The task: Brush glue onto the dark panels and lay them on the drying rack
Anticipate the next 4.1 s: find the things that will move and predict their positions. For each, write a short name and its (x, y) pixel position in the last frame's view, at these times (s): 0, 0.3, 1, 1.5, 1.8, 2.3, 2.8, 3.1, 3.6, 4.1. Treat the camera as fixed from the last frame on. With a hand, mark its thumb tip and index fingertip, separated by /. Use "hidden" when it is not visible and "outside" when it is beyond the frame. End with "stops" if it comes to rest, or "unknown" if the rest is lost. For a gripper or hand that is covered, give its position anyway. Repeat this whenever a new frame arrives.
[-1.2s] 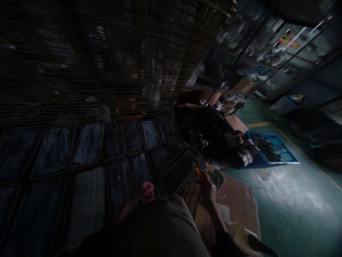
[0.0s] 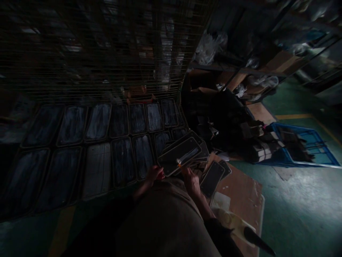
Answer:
orange-handled glue brush: (182, 166) (171, 176) (180, 161) (172, 161) (175, 159) (199, 145) (199, 144) (198, 145) (198, 148) (175, 172)
right hand: (186, 172)/(181, 168) (176, 180)/(172, 175) (186, 162)/(184, 161) (176, 165)/(172, 163) (180, 161)/(178, 160) (202, 150)/(201, 148) (203, 148)/(201, 145) (202, 152)/(198, 148) (202, 155)/(197, 150) (183, 174)/(178, 170)

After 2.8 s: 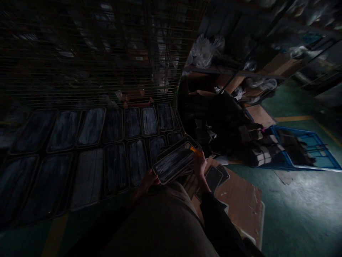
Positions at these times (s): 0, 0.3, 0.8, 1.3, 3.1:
orange-handled glue brush: (194, 150) (193, 151) (193, 154) (168, 179) hidden
dark rounded rectangular panel: (175, 162) (174, 162) (174, 162) (175, 162) (113, 153)
left hand: (161, 174)/(157, 172) (161, 174)/(157, 172) (160, 175)/(158, 172) (161, 174)/(157, 172) (98, 182)/(100, 180)
right hand: (197, 154)/(196, 151) (197, 159)/(193, 154) (196, 162)/(192, 156) (176, 182)/(172, 178) unknown

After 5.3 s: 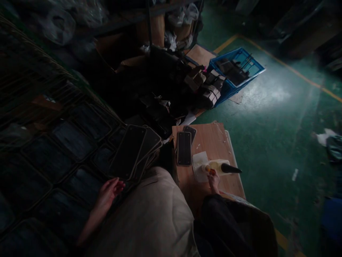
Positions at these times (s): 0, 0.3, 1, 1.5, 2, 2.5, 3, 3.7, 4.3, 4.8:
orange-handled glue brush: hidden (210, 170) hidden hidden (210, 174) (146, 140) (135, 142) (133, 144) (115, 173) (116, 159)

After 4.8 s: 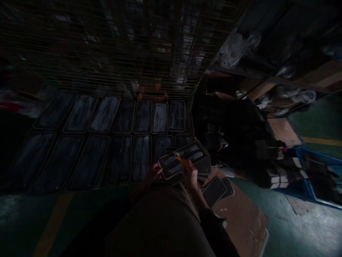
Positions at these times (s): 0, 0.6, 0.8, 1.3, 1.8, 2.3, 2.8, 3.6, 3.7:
orange-handled glue brush: (182, 161) (184, 167) (181, 164) (199, 159) (205, 154) (206, 147) (211, 157) (196, 168) (202, 161)
right hand: (184, 164)/(181, 161) (188, 169)/(186, 167) (185, 169)/(183, 165) (200, 163)/(198, 161) (207, 157)/(204, 154) (210, 149)/(208, 148) (214, 160)/(212, 157) (198, 172)/(195, 168) (204, 166)/(200, 163)

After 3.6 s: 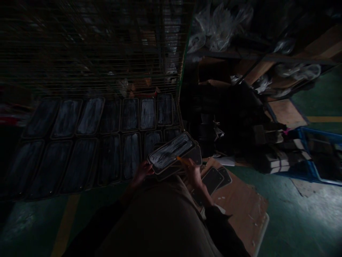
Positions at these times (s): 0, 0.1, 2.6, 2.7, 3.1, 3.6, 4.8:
orange-handled glue brush: (182, 160) (188, 153) (181, 157) (187, 160) (196, 161) (202, 160) (228, 167)
dark rounded rectangular panel: (171, 152) (171, 152) (105, 163) stops
dark rounded rectangular panel: (181, 161) (181, 161) (181, 161) (181, 161) (181, 161) (176, 156) (182, 149)
right hand: (184, 163)/(181, 161) (189, 157)/(186, 155) (189, 167)/(194, 163) (191, 166)/(195, 162) (198, 168)/(200, 163) (203, 166)/(202, 161) (228, 175)/(234, 172)

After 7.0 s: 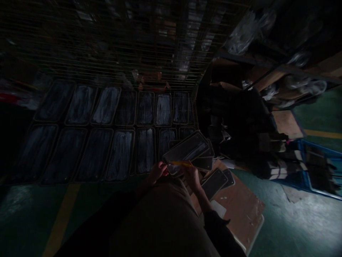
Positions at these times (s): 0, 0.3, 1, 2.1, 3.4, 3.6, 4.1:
orange-handled glue brush: (179, 163) (178, 161) (206, 143) (197, 147) (175, 171) (174, 176) (187, 170)
right hand: (182, 165)/(180, 163) (183, 161)/(181, 159) (209, 146)/(208, 143) (200, 151)/(195, 147) (181, 180)/(175, 173) (182, 185)/(176, 179) (192, 174)/(190, 171)

